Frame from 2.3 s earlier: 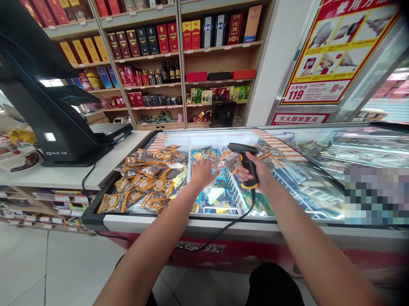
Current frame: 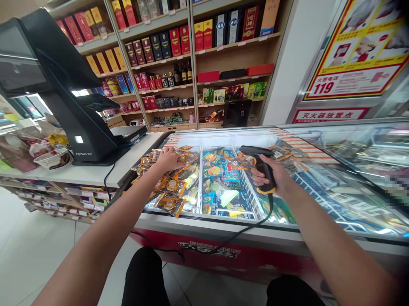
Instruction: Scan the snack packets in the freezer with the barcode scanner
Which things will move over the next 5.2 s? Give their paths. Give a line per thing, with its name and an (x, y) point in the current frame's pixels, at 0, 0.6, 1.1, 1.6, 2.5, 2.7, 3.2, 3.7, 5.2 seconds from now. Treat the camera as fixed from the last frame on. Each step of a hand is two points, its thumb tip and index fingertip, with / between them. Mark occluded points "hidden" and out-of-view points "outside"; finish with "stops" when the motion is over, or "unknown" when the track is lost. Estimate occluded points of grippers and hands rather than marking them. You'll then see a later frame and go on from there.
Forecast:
black and yellow barcode scanner: (261, 162) (261, 163) (254, 168) (249, 174) (262, 163) (266, 160) (269, 159) (266, 161) (255, 167)
orange-edged snack packet: (180, 156) (192, 159) (211, 156) (208, 156) (236, 165) (247, 168) hidden hidden hidden
orange-edged snack packet: hidden hidden hidden hidden hidden hidden (189, 158) (218, 151) (218, 159)
left hand: (187, 164)/(180, 163) (192, 163)/(188, 156) (217, 158)/(212, 156) (212, 161)/(211, 157) (239, 180)/(237, 169) (255, 180)/(252, 168) (213, 167)/(210, 159) (220, 159)/(216, 152) (220, 168)/(215, 161)
right hand: (257, 155)/(254, 164) (257, 156)/(253, 165) (251, 162)/(248, 172) (243, 169)/(244, 178) (259, 155)/(255, 164) (263, 154)/(257, 163) (267, 151)/(261, 161) (262, 153)/(259, 163) (252, 161)/(250, 171)

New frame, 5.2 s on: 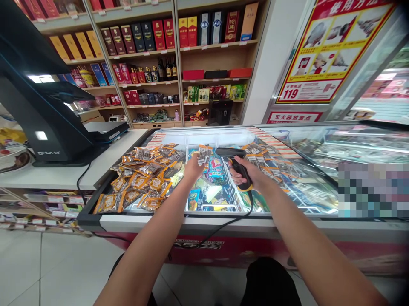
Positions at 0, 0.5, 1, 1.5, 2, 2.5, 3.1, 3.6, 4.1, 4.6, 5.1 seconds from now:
black and yellow barcode scanner: (236, 162) (245, 158) (291, 149) (280, 151) (248, 140) (249, 142) (239, 147) (231, 155) (231, 155) (253, 141) (252, 142)
orange-edged snack packet: (203, 156) (203, 160) (227, 157) hidden hidden hidden hidden hidden hidden hidden hidden
orange-edged snack packet: hidden hidden hidden hidden (169, 149) (171, 148) (188, 144) (199, 149) (198, 149) (208, 162) hidden
left hand: (205, 164)/(200, 158) (209, 164)/(197, 156) (225, 166)/(218, 159) (197, 164)/(194, 158) (169, 156)/(172, 155) (180, 161)/(183, 158) (194, 145)/(189, 143) (200, 156)/(194, 145) (199, 156)/(194, 145) (211, 165)/(207, 161) (203, 162)/(199, 156)
right hand: (234, 157)/(232, 166) (243, 151)/(237, 160) (296, 157)/(286, 154) (276, 161)/(271, 157) (253, 127)/(245, 136) (252, 133)/(245, 141) (237, 141)/(233, 150) (226, 151)/(227, 160) (228, 149)/(226, 159) (254, 133)/(247, 142) (254, 133)/(248, 141)

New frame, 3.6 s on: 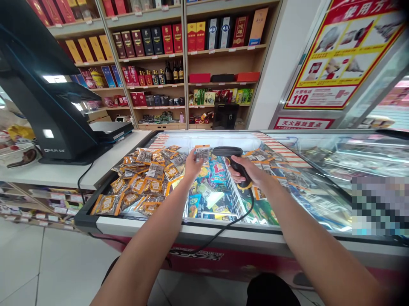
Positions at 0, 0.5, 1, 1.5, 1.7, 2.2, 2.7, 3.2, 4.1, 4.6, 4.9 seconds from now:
black and yellow barcode scanner: (235, 162) (235, 162) (259, 148) (258, 149) (258, 148) (256, 150) (233, 163) (233, 164) (261, 147) (259, 148) (257, 149)
orange-edged snack packet: (202, 153) (201, 153) (211, 166) hidden hidden hidden hidden hidden hidden hidden hidden
orange-edged snack packet: hidden hidden hidden hidden (178, 159) (182, 159) (198, 148) (197, 148) hidden hidden hidden
orange-edged snack packet: hidden hidden hidden hidden hidden hidden hidden hidden (171, 153) (179, 152) (186, 157)
left hand: (202, 160)/(197, 149) (202, 160)/(197, 149) (213, 170)/(210, 166) (206, 166)/(201, 160) (189, 170)/(183, 168) (193, 167)/(193, 164) (194, 155)/(199, 154) (193, 155)/(199, 154) (214, 167)/(212, 159) (193, 161)/(186, 157) (196, 164)/(186, 158)
right hand: (230, 157)/(231, 166) (232, 155)/(229, 165) (260, 139)/(252, 148) (261, 139)/(254, 147) (260, 139)/(253, 148) (258, 140)/(251, 149) (229, 157)/(230, 167) (228, 157)/(229, 167) (266, 142)/(257, 146) (262, 141)/(253, 148) (258, 141)/(251, 150)

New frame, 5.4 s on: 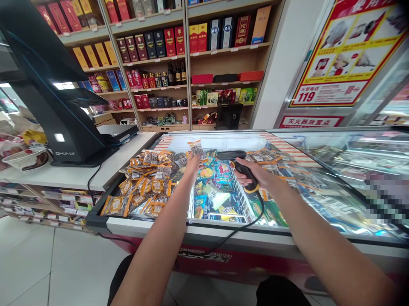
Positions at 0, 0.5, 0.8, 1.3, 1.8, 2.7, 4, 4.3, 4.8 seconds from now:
black and yellow barcode scanner: (239, 165) (242, 164) (260, 151) (264, 150) (260, 152) (245, 161) (251, 157) (250, 158) (247, 160)
orange-edged snack packet: (196, 150) (196, 150) (208, 162) (242, 165) hidden hidden hidden hidden hidden
orange-edged snack packet: hidden hidden hidden hidden (196, 154) (201, 144) (233, 173) stops
orange-edged snack packet: hidden hidden hidden hidden hidden hidden (152, 154) (194, 142) (207, 153)
left hand: (199, 157)/(201, 152) (198, 156)/(200, 153) (216, 169)/(209, 160) (240, 171)/(240, 164) (201, 163)/(202, 157) (199, 151)/(199, 147) (173, 159)/(169, 156) (189, 144)/(193, 147) (204, 160)/(207, 156)
right hand: (235, 159)/(238, 171) (239, 157)/(237, 167) (261, 142)/(253, 152) (264, 141)/(256, 150) (260, 143)/(253, 152) (241, 154)/(239, 163) (248, 148)/(243, 158) (247, 150)/(242, 159) (242, 154)/(239, 164)

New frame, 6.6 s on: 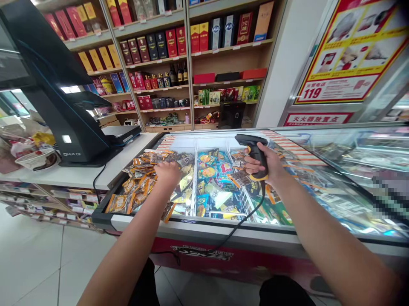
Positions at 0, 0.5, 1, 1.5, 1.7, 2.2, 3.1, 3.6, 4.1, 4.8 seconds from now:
black and yellow barcode scanner: (255, 151) (250, 156) (246, 160) (254, 153) (256, 153) (255, 152) (253, 153) (248, 158) (244, 161) (250, 156)
orange-edged snack packet: (164, 162) (206, 147) (208, 154) (209, 162) (211, 163) (230, 165) hidden hidden hidden hidden
orange-edged snack packet: hidden hidden hidden hidden hidden hidden (170, 160) (208, 150) (214, 155) (219, 164)
left hand: (180, 171)/(175, 168) (209, 156)/(204, 151) (210, 161)/(208, 158) (211, 162)/(202, 156) (216, 166)/(210, 164) (232, 178)/(230, 168) (169, 172)/(171, 168) (212, 157)/(211, 155) (213, 163)/(211, 159) (220, 171)/(216, 162)
right hand: (256, 143)/(249, 152) (248, 148)/(244, 158) (242, 152)/(239, 163) (253, 145)/(246, 155) (255, 143)/(249, 153) (255, 143)/(249, 153) (251, 145)/(246, 155) (244, 151)/(241, 161) (241, 154)/(239, 165) (248, 149)/(243, 158)

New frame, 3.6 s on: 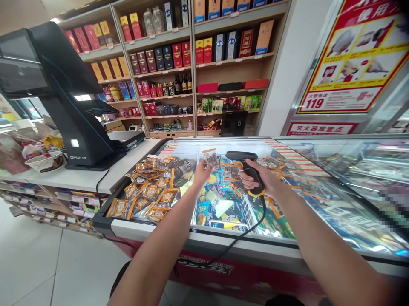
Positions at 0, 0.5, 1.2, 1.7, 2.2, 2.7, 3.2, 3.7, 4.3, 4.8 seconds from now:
black and yellow barcode scanner: (249, 167) (245, 170) (251, 166) (253, 165) (253, 164) (252, 166) (243, 174) (240, 178) (259, 162) (258, 163)
orange-edged snack packet: (210, 157) (215, 163) (220, 172) hidden hidden hidden hidden hidden hidden hidden
orange-edged snack packet: hidden hidden hidden hidden (166, 184) (204, 174) (203, 166) (198, 164) (220, 164) hidden
left hand: (214, 164)/(212, 162) (214, 171)/(212, 166) (221, 179)/(217, 170) (213, 188)/(204, 178) (171, 202)/(171, 199) (200, 177)/(204, 178) (205, 168)/(201, 164) (200, 168)/(198, 165) (219, 163)/(217, 159) (204, 192)/(199, 189)
right hand: (245, 160)/(242, 170) (241, 163)/(240, 174) (248, 158)/(244, 167) (250, 157)/(249, 167) (249, 157)/(247, 167) (249, 157)/(248, 169) (236, 168)/(240, 179) (233, 172)/(236, 182) (255, 152)/(252, 160) (254, 154)/(251, 161)

